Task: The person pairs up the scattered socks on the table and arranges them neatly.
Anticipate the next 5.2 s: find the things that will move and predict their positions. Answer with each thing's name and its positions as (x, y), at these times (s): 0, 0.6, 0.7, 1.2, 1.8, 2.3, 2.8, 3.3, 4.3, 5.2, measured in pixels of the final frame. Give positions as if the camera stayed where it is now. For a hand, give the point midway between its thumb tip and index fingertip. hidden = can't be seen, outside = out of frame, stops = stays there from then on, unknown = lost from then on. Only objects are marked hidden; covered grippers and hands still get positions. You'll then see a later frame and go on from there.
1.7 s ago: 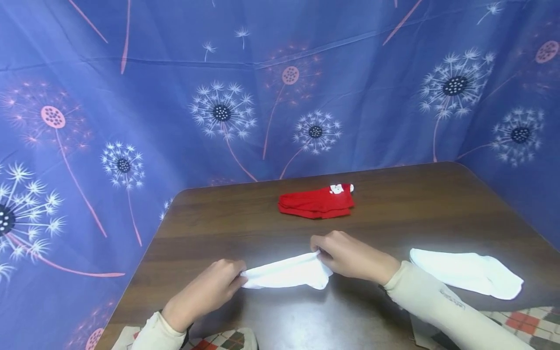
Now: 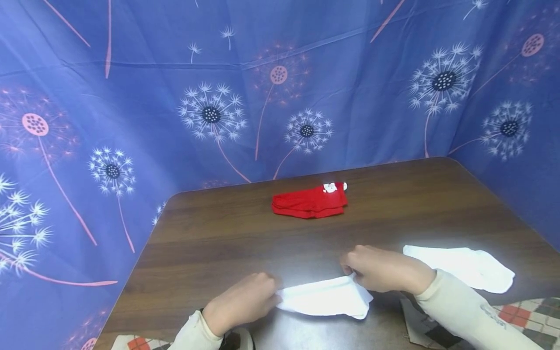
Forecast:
left hand: (280, 303) (282, 299) (282, 295) (280, 287) (286, 276) (300, 263) (320, 262) (343, 262) (395, 258) (411, 250)
right hand: (360, 282) (356, 282) (356, 281) (360, 275) (368, 262) (392, 254) (420, 249) (444, 239) (481, 244) (488, 254)

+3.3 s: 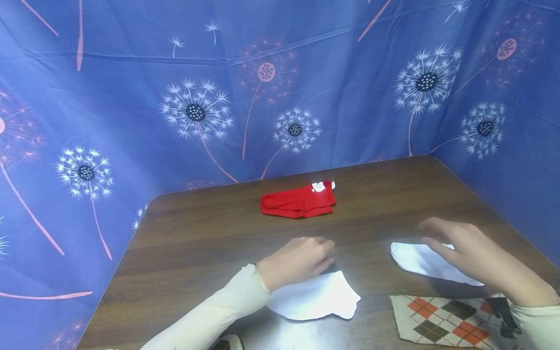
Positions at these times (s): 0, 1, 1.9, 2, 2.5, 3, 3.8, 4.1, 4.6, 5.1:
white ankle sock: (431, 262) (431, 262) (431, 262) (431, 262) (439, 265) (443, 263) (443, 261) (434, 265) (418, 270) (391, 273)
left hand: (334, 262) (384, 255) (398, 247) (401, 248) (410, 255) (398, 254) (379, 249) (374, 249) (367, 255) (349, 255)
right hand: (430, 236) (462, 240) (468, 248) (467, 249) (470, 254) (476, 256) (473, 253) (467, 253) (461, 255) (443, 254)

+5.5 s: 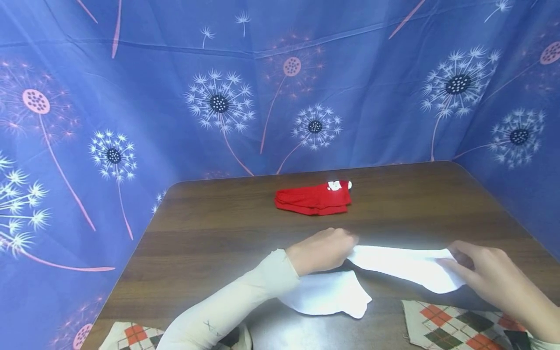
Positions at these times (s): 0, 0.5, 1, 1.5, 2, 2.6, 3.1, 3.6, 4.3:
white ankle sock: (407, 264) (397, 265) (383, 270) (371, 277) (358, 284) (335, 291) (327, 293) (323, 291) (319, 291)
left hand: (353, 254) (342, 254) (329, 259) (319, 267) (304, 279) (279, 289) (277, 289) (279, 285) (302, 324)
right hand: (454, 264) (447, 265) (434, 269) (420, 275) (402, 279) (379, 285) (368, 287) (363, 282) (346, 314)

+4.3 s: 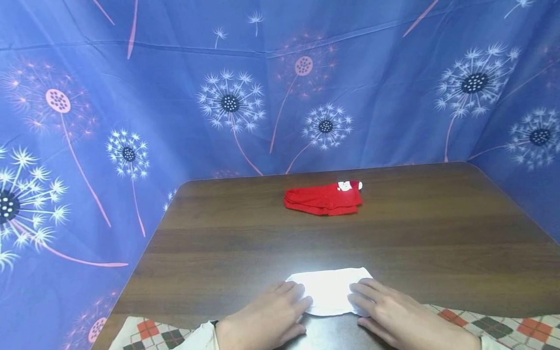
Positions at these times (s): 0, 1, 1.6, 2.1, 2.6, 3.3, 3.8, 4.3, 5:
white ankle sock: (330, 291) (330, 257) (327, 239) (324, 231) (331, 233) stops
left hand: (312, 324) (314, 282) (315, 259) (315, 248) (302, 252) (258, 286) (238, 297) (212, 311) (162, 322)
right hand: (357, 315) (356, 277) (352, 259) (348, 250) (335, 247) (311, 274) (296, 286) (277, 309) (264, 323)

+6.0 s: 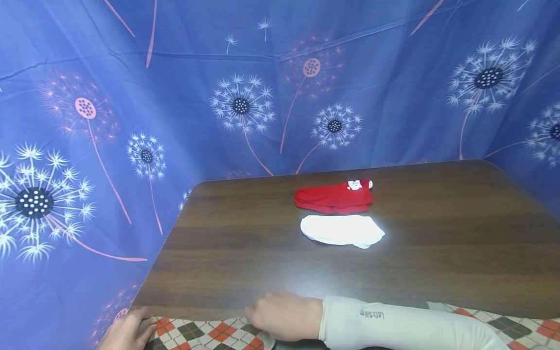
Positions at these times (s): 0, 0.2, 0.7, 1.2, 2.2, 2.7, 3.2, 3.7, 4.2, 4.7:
beige argyle sock: (206, 335) (206, 334) (212, 326) (226, 322) (253, 318) (273, 317) (296, 312) (313, 301) (330, 297) (345, 293)
left hand: (159, 331) (154, 333) (159, 325) (169, 322) (192, 316) (210, 315) (230, 312) (246, 305) (263, 301) (280, 294)
right hand: (266, 326) (267, 323) (277, 311) (295, 304) (326, 302) (345, 298) (365, 293) (385, 288) (401, 282) (417, 278)

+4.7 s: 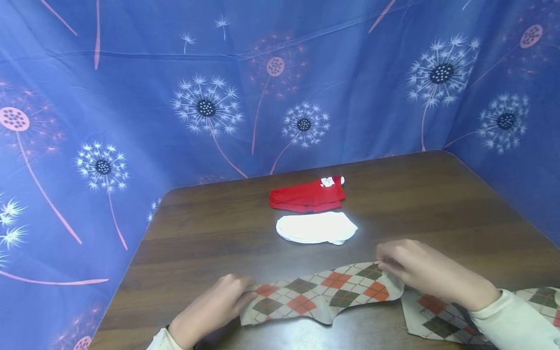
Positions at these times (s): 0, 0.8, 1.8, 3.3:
left hand: (259, 301) (267, 295) (289, 287) (351, 309)
right hand: (387, 270) (394, 273) (417, 275) (480, 280)

